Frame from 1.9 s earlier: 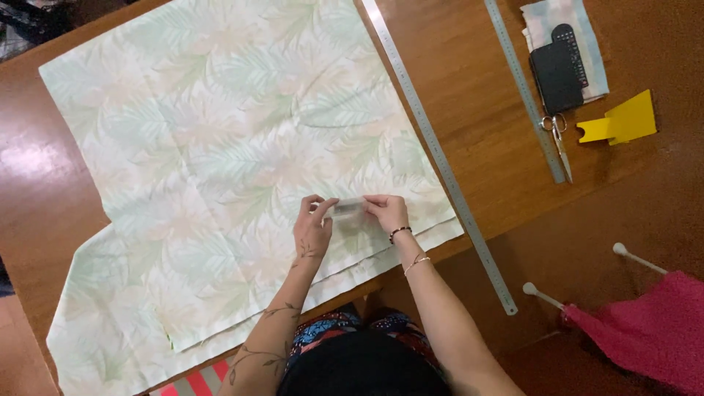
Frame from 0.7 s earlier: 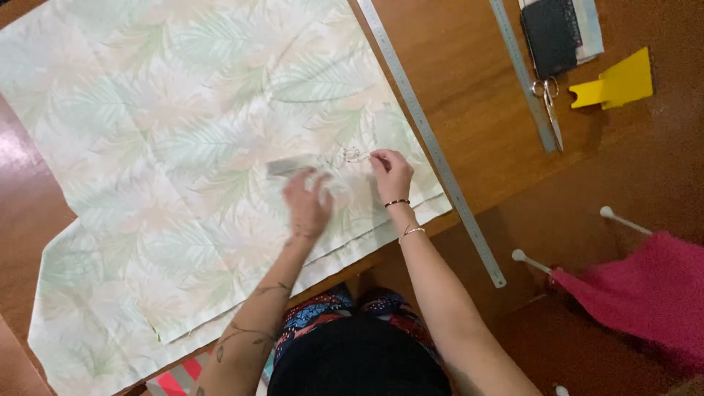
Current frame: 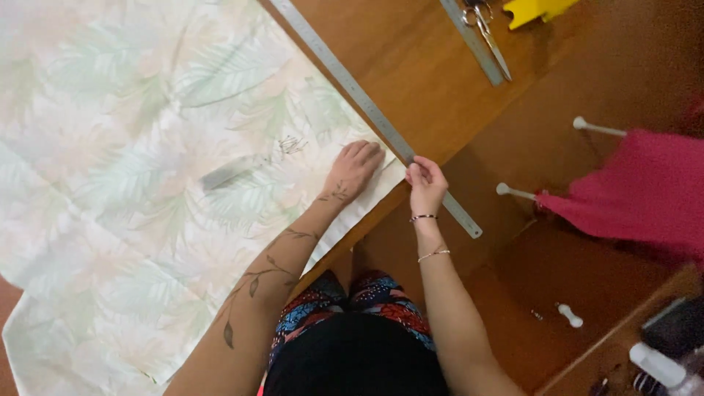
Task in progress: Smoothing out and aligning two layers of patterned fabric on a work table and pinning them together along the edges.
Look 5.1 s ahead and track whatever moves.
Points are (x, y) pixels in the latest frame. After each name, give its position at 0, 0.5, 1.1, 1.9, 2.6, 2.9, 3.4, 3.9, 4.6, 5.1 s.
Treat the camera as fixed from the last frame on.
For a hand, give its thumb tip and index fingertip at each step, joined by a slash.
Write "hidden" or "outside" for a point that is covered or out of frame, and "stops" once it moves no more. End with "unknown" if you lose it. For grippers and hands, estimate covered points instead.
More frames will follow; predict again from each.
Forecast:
folded leaf-print fabric: (165, 176) (165, 176) (165, 176) (212, 226) (234, 247) (234, 247) (234, 247) (243, 245) (243, 240) (246, 239)
sewing pin: (408, 167) (394, 155) (392, 147) (364, 158) (387, 148) (386, 147) (382, 151) (375, 160) (378, 157) (376, 162)
left hand: (377, 163)/(383, 156) (378, 165)/(379, 146) (360, 201)/(361, 190) (399, 192)/(392, 173) (414, 182)/(389, 159) (413, 180)/(389, 158) (407, 174)/(378, 162) (380, 171)/(366, 166) (385, 169)/(373, 172) (384, 171)/(378, 170)
right hand: (413, 166)/(416, 158) (397, 157)/(396, 153) (394, 147)/(394, 145) (366, 156)/(366, 155) (391, 149)/(389, 147) (390, 146)/(391, 145) (389, 149)/(385, 150) (379, 157)/(377, 156) (379, 155)/(378, 154) (378, 161)/(376, 159)

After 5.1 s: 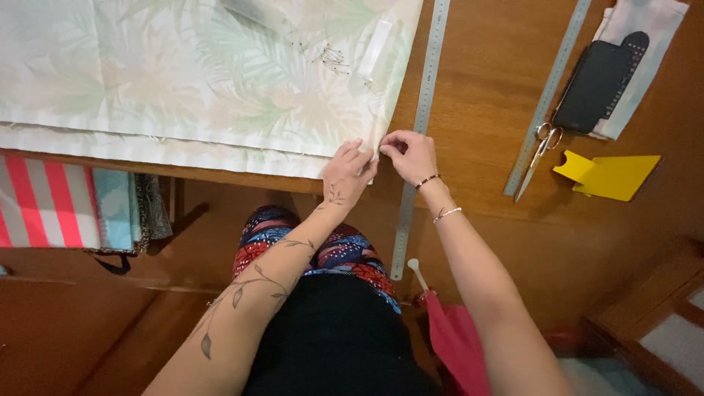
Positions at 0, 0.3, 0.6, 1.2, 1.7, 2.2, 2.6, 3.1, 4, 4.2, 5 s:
folded leaf-print fabric: (209, 79) (203, 80) (201, 79) (198, 76) (189, 74) stops
sewing pin: hidden hidden hidden hidden hidden (356, 99) (355, 118) (293, 128) (295, 136) (294, 134) (281, 124)
left hand: (376, 161)/(374, 156) (375, 161)/(374, 156) (376, 160)/(375, 153) (378, 174)/(375, 149) (384, 182)/(384, 150) (343, 176)/(349, 150) (314, 184)/(308, 150) (297, 174)/(292, 151) (279, 153)/(252, 127) (285, 151)/(255, 127) (281, 149)/(259, 121)
right hand: (381, 149)/(381, 145) (378, 147)/(388, 132) (380, 143)/(400, 119) (386, 142)/(401, 131) (405, 130)/(406, 128) (358, 100)/(365, 98) (352, 117)/(355, 115) (294, 129)/(295, 124) (295, 130)/(299, 128) (293, 131)/(296, 128) (282, 124)/(281, 121)

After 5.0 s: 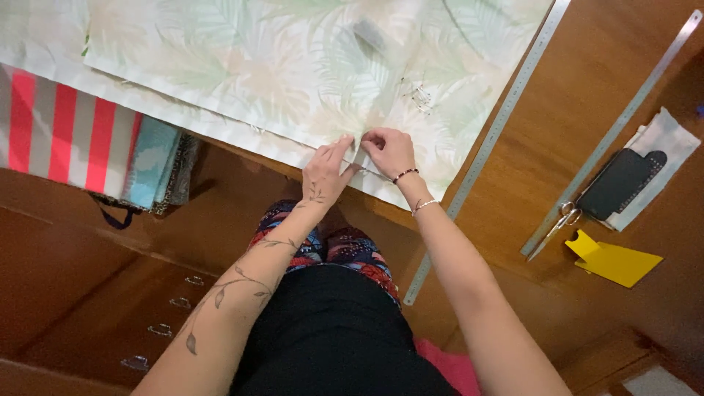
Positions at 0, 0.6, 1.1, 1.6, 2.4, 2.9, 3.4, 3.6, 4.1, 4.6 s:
folded leaf-print fabric: (310, 79) (309, 79) (311, 79) (311, 79) (311, 79) (311, 79) (242, 15) (243, 18) (236, 15) (238, 7)
sewing pin: hidden hidden hidden (428, 116) (427, 134) (320, 98) (320, 98) (316, 95) (312, 84) (316, 82)
left hand: (359, 166)/(351, 139) (358, 168)/(351, 147) (361, 181)/(352, 144) (364, 175)/(361, 145) (296, 101)/(302, 62) (296, 107)/(298, 65) (316, 118)/(299, 64) (314, 119)/(303, 70) (299, 95)/(307, 73) (299, 98)/(302, 71)
right hand: (362, 143)/(361, 140) (354, 145)/(357, 141) (370, 151)/(387, 144) (428, 117)/(435, 117) (425, 136)/(429, 135) (319, 98)/(324, 99) (318, 98)/(324, 97) (316, 95)/(322, 94) (313, 82)/(316, 81) (316, 81)/(318, 82)

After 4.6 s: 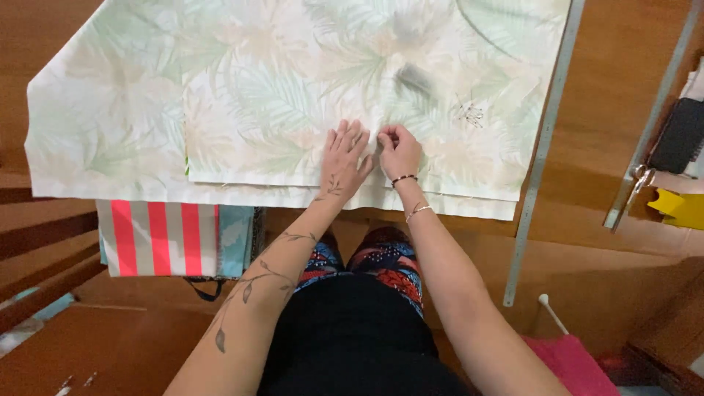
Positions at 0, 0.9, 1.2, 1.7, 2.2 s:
folded leaf-print fabric: (310, 103) (326, 85) stops
left hand: (371, 156)/(369, 132) (387, 173)/(380, 132) (398, 176)/(395, 134) (390, 107)/(386, 71) (378, 63)/(377, 17)
right hand: (379, 135)/(381, 135) (418, 141)/(423, 137) (485, 129)/(496, 124) (478, 133)/(487, 133) (478, 138)/(482, 140)

